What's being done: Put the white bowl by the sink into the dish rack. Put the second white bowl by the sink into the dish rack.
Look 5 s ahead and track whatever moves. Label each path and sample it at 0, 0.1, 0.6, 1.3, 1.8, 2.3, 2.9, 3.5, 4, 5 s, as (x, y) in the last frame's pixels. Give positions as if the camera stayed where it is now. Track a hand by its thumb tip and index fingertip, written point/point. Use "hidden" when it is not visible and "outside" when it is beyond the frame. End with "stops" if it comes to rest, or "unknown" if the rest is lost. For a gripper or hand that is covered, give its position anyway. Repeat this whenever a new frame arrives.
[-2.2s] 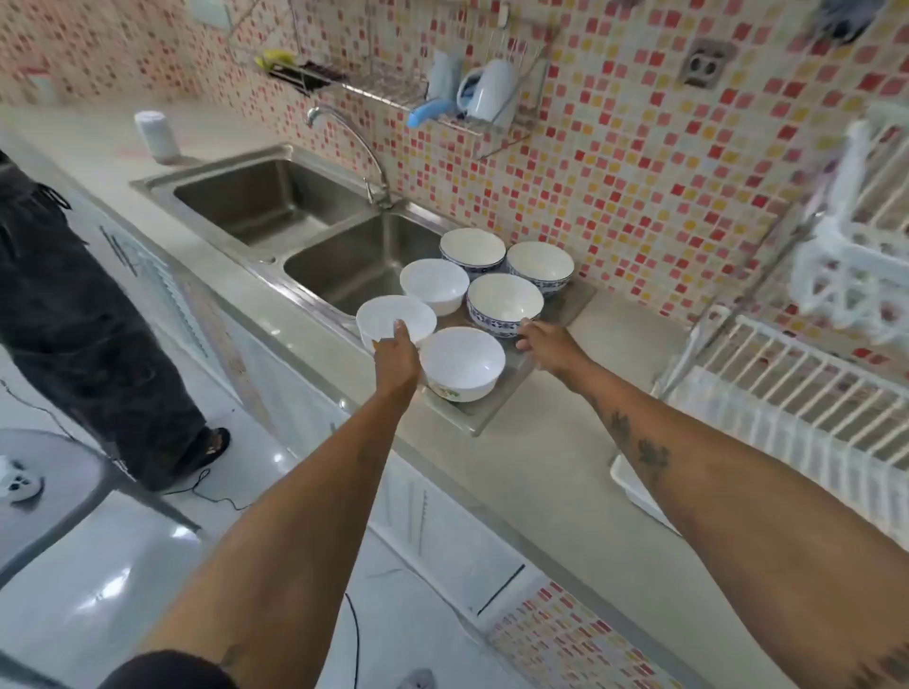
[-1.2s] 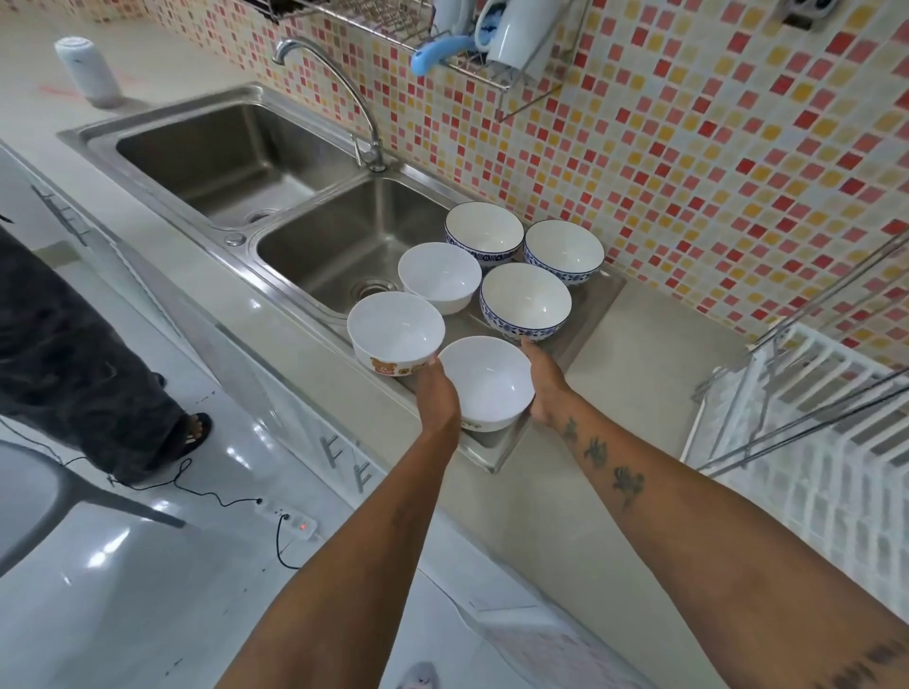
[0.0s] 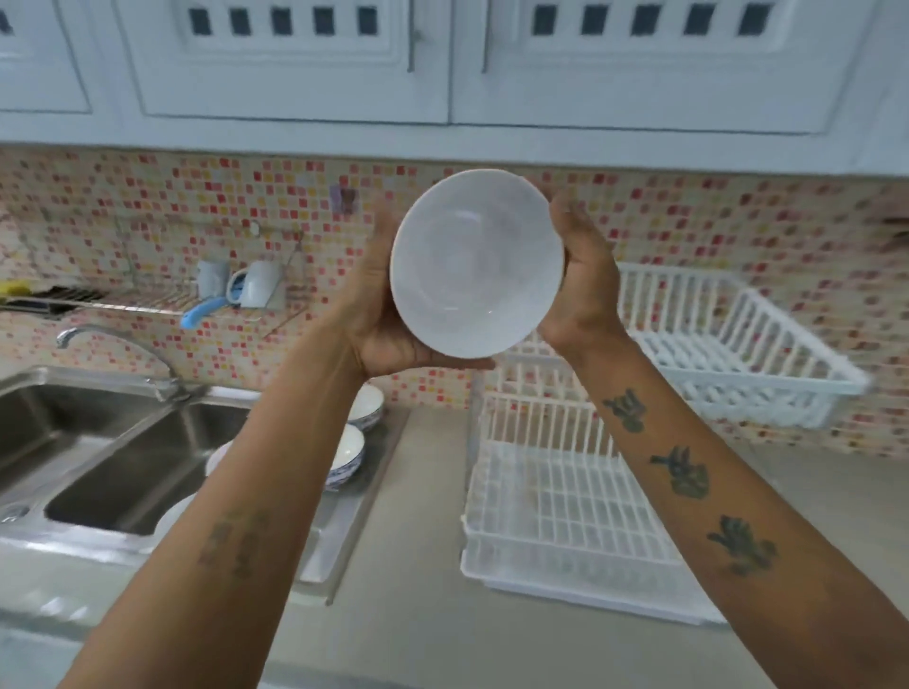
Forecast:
white bowl with floral print: (477, 263) (552, 240) (744, 252) (721, 354) (731, 346) (718, 350) stops
white bowl with orange floral print: (176, 517) (176, 517) (176, 517) (176, 517) (176, 517) (176, 517) (176, 517) (176, 517) (176, 517) (215, 511)
left hand: (410, 214)/(481, 253) (481, 191)/(544, 234) (750, 235)/(712, 270) (756, 366)/(690, 336) (728, 363)/(706, 344) (665, 255)/(628, 247) (398, 252)/(415, 262) (143, 371)/(182, 383) (136, 465)/(166, 476) (175, 497)/(195, 500)
right hand: (538, 197)/(514, 195) (629, 170)/(590, 166) (781, 201)/(740, 232) (709, 315)/(702, 320) (713, 309)/(714, 312) (709, 260)/(697, 290) (449, 227)/(442, 254) (266, 372)/(262, 386) (244, 445)/(245, 457) (257, 493)/(269, 463)

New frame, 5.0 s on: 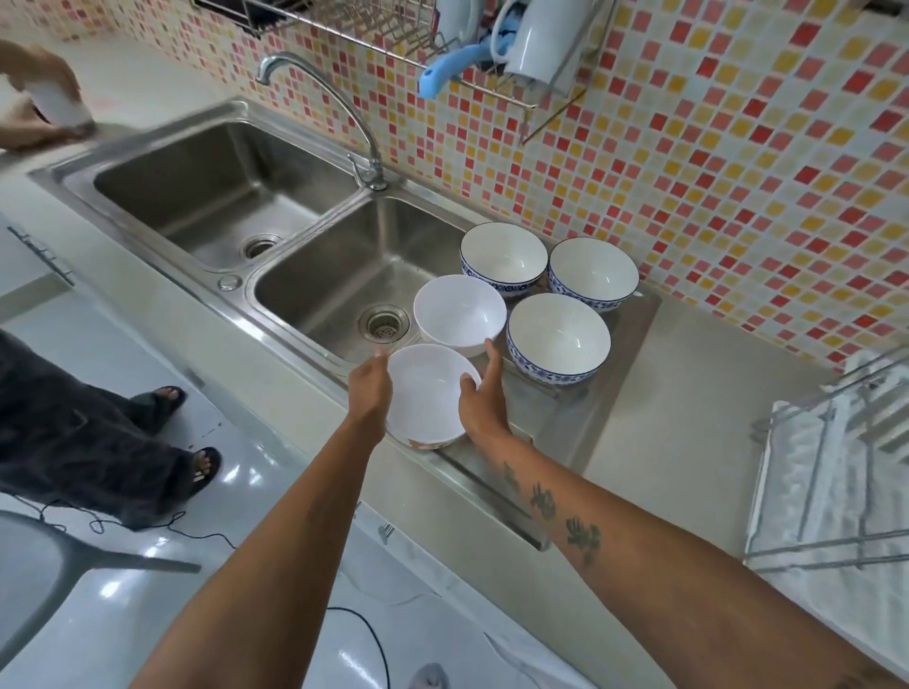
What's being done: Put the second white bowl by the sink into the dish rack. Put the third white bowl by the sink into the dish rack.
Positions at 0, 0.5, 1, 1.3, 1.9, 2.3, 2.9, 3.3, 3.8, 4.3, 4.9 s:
white bowl with orange floral print: (429, 395) (539, 339) hidden hidden hidden hidden outside hidden hidden hidden hidden
left hand: (381, 351)/(402, 360) (495, 277)/(517, 280) unknown
right hand: (471, 378)/(488, 339) (613, 288)/(598, 262) unknown

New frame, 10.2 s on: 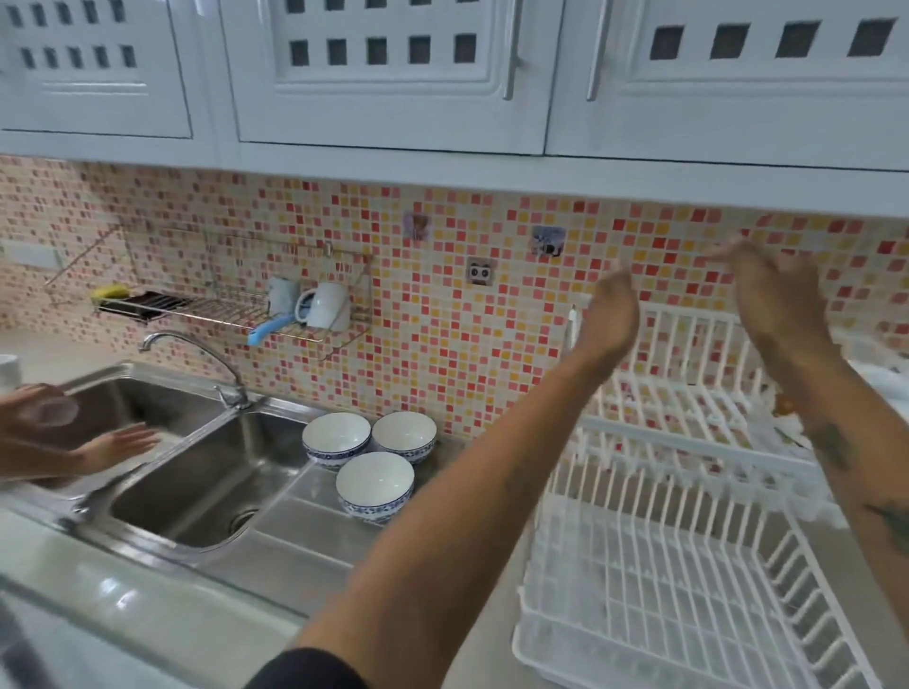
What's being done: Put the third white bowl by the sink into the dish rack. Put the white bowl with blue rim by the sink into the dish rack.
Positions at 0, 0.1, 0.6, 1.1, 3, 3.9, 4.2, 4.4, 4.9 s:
white bowl with blue rim: (375, 486) (375, 486) (375, 486) (375, 486) (702, 254) (688, 329) (677, 362) (667, 379) (660, 395)
left hand: (621, 253)/(628, 279) (524, 260)/(547, 274) (288, 364)/(331, 382) (310, 444)/(335, 460) (579, 161)/(632, 202) (713, 332)/(657, 300) (715, 377)/(632, 317) (695, 401)/(627, 340) (681, 434)/(616, 342)
right hand: (732, 234)/(690, 270) (645, 219)/(593, 240) (415, 366)/(390, 383) (417, 451)/(412, 460) (893, 207)/(866, 150) (716, 297)/(692, 332) (691, 321)/(673, 356) (679, 341)/(664, 359) (685, 368)/(667, 378)

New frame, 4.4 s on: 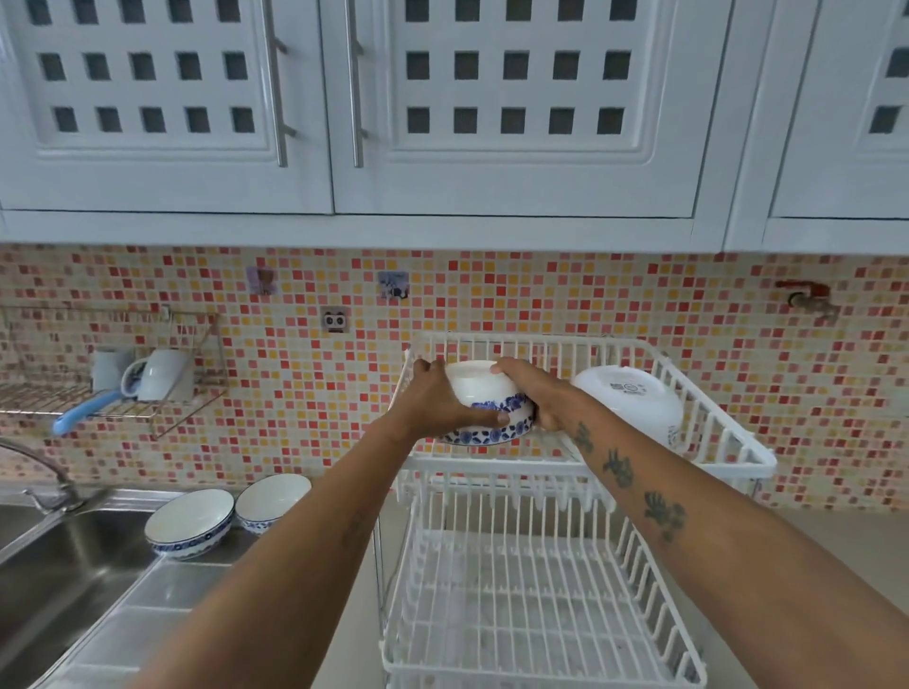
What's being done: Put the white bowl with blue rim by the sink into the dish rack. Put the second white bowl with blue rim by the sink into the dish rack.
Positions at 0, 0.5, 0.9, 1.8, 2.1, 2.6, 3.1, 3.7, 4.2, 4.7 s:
white bowl with blue rim: (484, 402) (483, 418) (478, 418) (478, 432) stops
white bowl with blue rim: (271, 501) (271, 501) (271, 501) (271, 501) (271, 501) (271, 501) (275, 500) (280, 481) (192, 376) (361, 310)
left hand: (502, 420)/(450, 371) (497, 451)/(445, 374) (473, 382)/(433, 383) (330, 335)/(341, 348) (210, 440)/(223, 448) (214, 519)/(226, 521) (242, 501)/(247, 508) (238, 482)/(262, 472) unknown
right hand: (488, 367)/(486, 384) (495, 390)/(490, 401) (488, 383)/(496, 386) (353, 300)/(348, 298) (258, 377)/(254, 374) (309, 486)/(307, 486) (304, 478)/(299, 482) (314, 474)/(319, 466) (255, 340)/(232, 319) (458, 260)/(420, 264)

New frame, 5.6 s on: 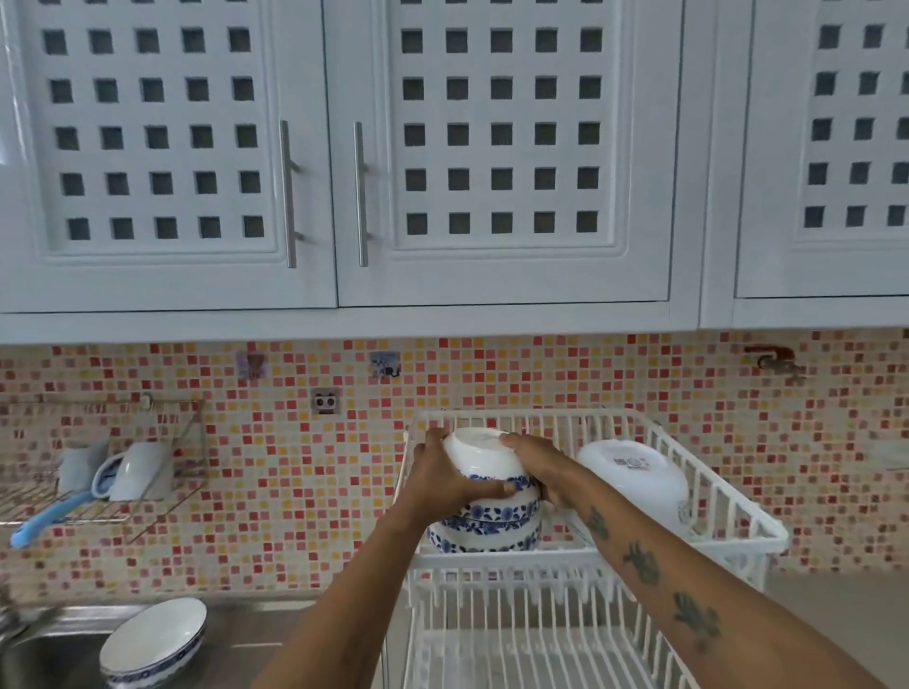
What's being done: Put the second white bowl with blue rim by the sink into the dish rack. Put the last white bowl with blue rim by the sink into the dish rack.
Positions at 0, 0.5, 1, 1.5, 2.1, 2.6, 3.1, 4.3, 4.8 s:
white bowl with blue rim: (152, 642) (152, 642) (152, 642) (152, 642) (152, 642) (152, 642) (163, 640) (284, 529) (473, 372)
left hand: (509, 487)/(448, 429) (510, 517)/(447, 448) (490, 456)/(447, 452) (317, 412)/(333, 421) (48, 610)/(92, 620) (42, 636)/(71, 646) (109, 632)/(130, 634) unknown
right hand: (499, 434)/(497, 447) (496, 445)/(497, 439) (501, 449)/(492, 443) (365, 374)/(326, 383) (222, 550)/(205, 576) (218, 590)/(223, 608) (196, 623)/(203, 614) (392, 625)/(374, 570) (579, 327)/(522, 285)

